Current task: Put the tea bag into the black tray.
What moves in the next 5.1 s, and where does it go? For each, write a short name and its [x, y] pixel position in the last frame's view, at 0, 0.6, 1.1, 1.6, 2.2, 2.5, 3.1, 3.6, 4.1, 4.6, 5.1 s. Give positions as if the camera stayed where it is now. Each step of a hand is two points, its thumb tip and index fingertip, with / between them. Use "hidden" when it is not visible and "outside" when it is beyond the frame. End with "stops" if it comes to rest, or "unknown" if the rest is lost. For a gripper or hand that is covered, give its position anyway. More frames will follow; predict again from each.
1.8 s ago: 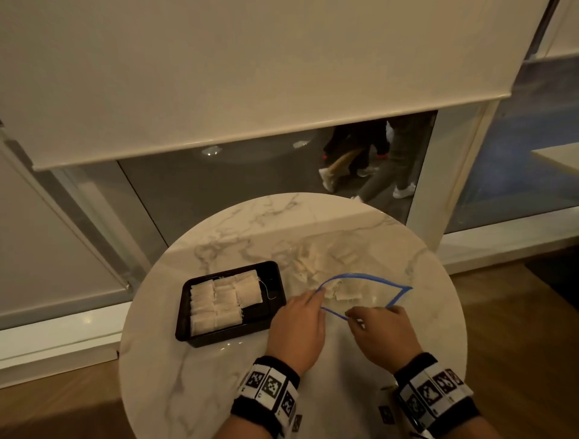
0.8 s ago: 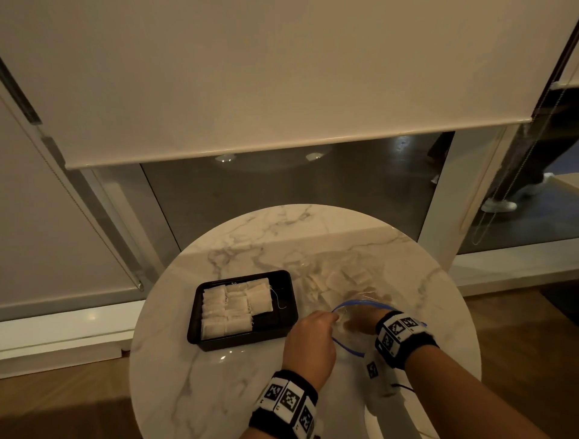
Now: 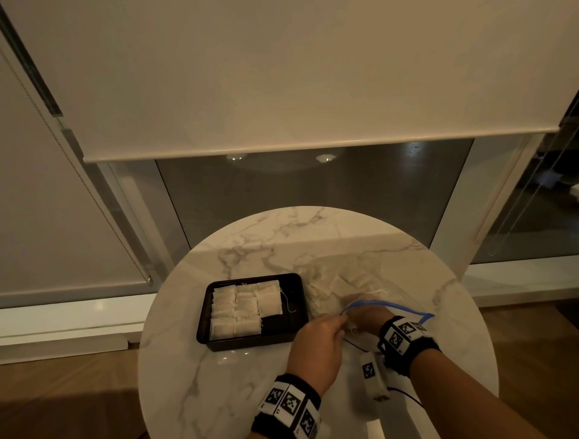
white tea bag: hidden hidden hidden hidden hidden hidden [317, 384] [298, 367] [283, 352] [279, 316] [295, 306]
small bunch of white tea bags: hidden hidden hidden hidden [361, 352] [320, 358] [282, 378] [278, 386] stops
left hand: [343, 329]/[352, 312] [338, 328]/[347, 311] [335, 331]/[343, 312] [333, 330]/[345, 314] [344, 340]/[338, 324] [323, 359]/[327, 349] [279, 369]/[282, 369] [283, 350]/[286, 344] [274, 356]/[278, 344] [240, 336]/[241, 327] [231, 339]/[237, 338]
right hand: [352, 322]/[350, 327] [342, 321]/[338, 329] [339, 319]/[337, 320] [336, 318]/[341, 321] [363, 365]/[356, 364] [324, 376]/[314, 371] [320, 381]/[317, 369] [301, 361]/[299, 357] [283, 355]/[288, 361] [285, 321]/[280, 314] [299, 301]/[301, 298]

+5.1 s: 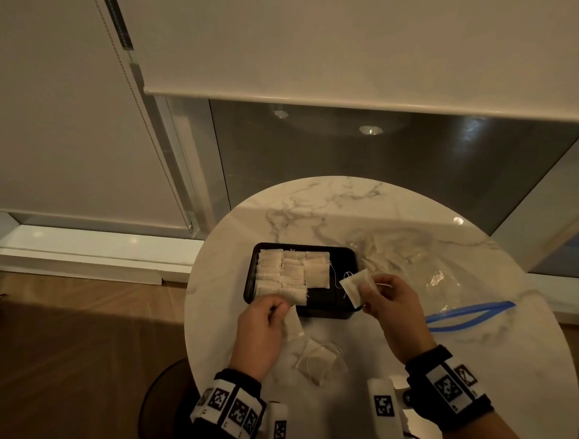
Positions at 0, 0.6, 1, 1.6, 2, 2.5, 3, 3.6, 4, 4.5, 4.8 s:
white tea bag: [358, 287] [319, 277] [319, 282] [319, 283] [318, 284] [316, 279] [316, 279] hidden hidden hidden hidden
white tea bag: [292, 323] [292, 322] [292, 323] [292, 323] [288, 322] [296, 315] [306, 311] [324, 284] [318, 287] stops
left hand: [284, 306]/[290, 307] [285, 305]/[290, 311] [286, 304]/[289, 310] [284, 305]/[289, 308] [280, 304]/[286, 306] [287, 296]/[294, 295] [295, 290]/[299, 290] [314, 299]/[306, 301] stops
right hand: [365, 283]/[366, 280] [331, 273]/[327, 271] [335, 278]/[328, 279] [334, 274]/[330, 275] [334, 271]/[330, 271] [301, 317]/[298, 314] [311, 304]/[311, 310] [335, 277]/[329, 274] [330, 281]/[325, 281] [326, 283]/[322, 282] [325, 279]/[321, 281]

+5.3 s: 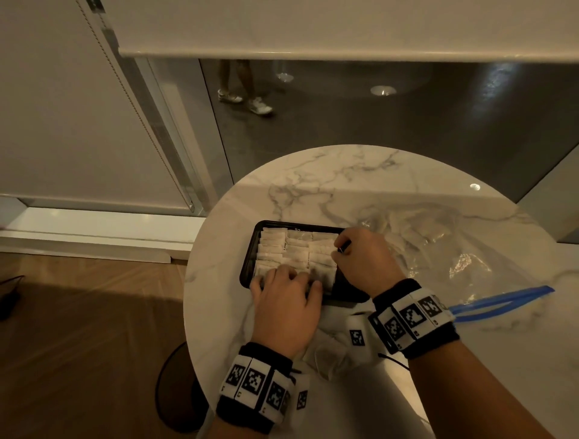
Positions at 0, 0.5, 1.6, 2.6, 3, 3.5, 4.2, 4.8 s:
white tea bag: hidden [338, 357] [356, 325] [347, 288] [327, 276] [319, 277] stops
left hand: [318, 282]/[315, 286] [321, 335]/[302, 335] [315, 312]/[312, 307] [317, 297]/[318, 298] [293, 293]/[285, 278] stops
right hand: [335, 250]/[337, 246] [345, 327]/[351, 334] [364, 324]/[368, 327] [360, 293]/[359, 287] [343, 274]/[340, 270] [332, 276]/[334, 266] [328, 272]/[326, 271] [331, 273]/[325, 263]

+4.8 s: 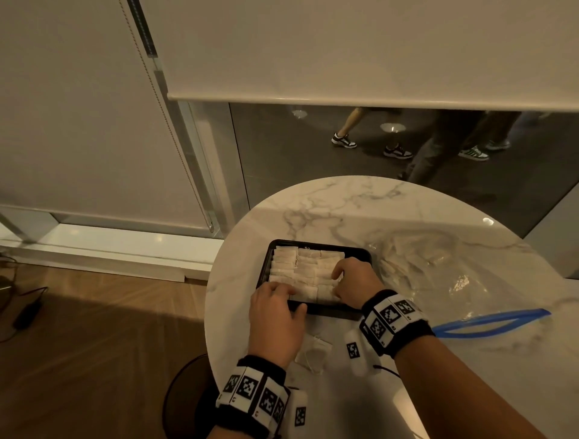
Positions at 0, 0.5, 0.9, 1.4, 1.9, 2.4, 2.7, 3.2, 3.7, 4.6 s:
white tea bag: [314, 353] [314, 353] [314, 353] [336, 339] [351, 301] [336, 291] [329, 292] stops
left hand: [304, 302]/[297, 287] [307, 319]/[304, 318] [326, 361]/[310, 334] [333, 336]/[332, 336] [318, 305]/[318, 307] [318, 299]/[308, 308] [322, 297]/[307, 309] [323, 296]/[308, 306] [322, 296]/[307, 306] [463, 361]/[459, 337]
right hand: [340, 289]/[334, 280] [346, 298]/[347, 298] [336, 355]/[340, 341] [339, 350]/[337, 339] [358, 308]/[358, 304] [343, 288]/[341, 292] [342, 295]/[335, 293] [333, 291]/[333, 287] [333, 295]/[333, 277] [486, 365]/[464, 324]

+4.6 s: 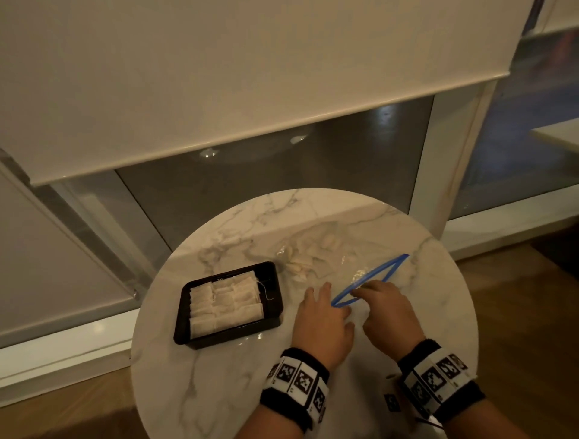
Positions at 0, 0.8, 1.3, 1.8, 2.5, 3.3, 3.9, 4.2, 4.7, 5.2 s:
clear zip bag with blue seal: [337, 261] [342, 263] [331, 264] [319, 264] [321, 258] [311, 285] stops
large bunch of white tea bags: hidden hidden hidden hidden hidden [341, 306] [265, 348] [247, 340] [221, 338] [198, 337]
white tea bag: hidden hidden hidden hidden hidden hidden [266, 376] [239, 353] [214, 288] [219, 286]
left hand: [353, 320]/[350, 302] [329, 321]/[337, 287] unknown
right hand: [372, 315]/[352, 290] [328, 261]/[326, 258] unknown

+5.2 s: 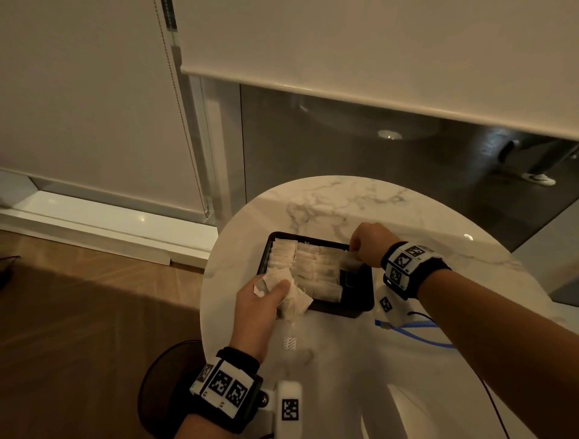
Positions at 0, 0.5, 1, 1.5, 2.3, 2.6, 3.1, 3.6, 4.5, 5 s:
black tray: [316, 273] [316, 273] [316, 273] [316, 273] [316, 273] [316, 273] [312, 270] [316, 301] [328, 313] [328, 313]
large bunch of white tea bags: [288, 293] [289, 294] [286, 293] [285, 294] [284, 293] [285, 294] [298, 296] [324, 307] [335, 308] [315, 304]
white tea bag: [350, 261] [346, 254] [346, 254] [343, 254] [341, 253] [344, 254] [371, 279] [371, 279] [371, 279] hidden
white tea bag: hidden hidden hidden hidden hidden hidden hidden hidden [370, 336] [368, 300]
left hand: [285, 284]/[286, 276] [286, 285]/[287, 282] [284, 284]/[286, 284] [284, 285]/[285, 284] [283, 284]/[286, 280] [285, 284]/[286, 283] [298, 287]/[301, 284] [324, 299]/[328, 291] [346, 304]/[349, 296] [325, 302]/[325, 294]
right hand: [359, 251]/[353, 252] [346, 252]/[356, 247] [359, 257]/[360, 246] [349, 254]/[352, 248] [356, 247]/[353, 246] [354, 254]/[348, 251] [364, 287]/[372, 272] [376, 335]/[380, 310] [375, 331]/[370, 330] [378, 292]/[373, 291]

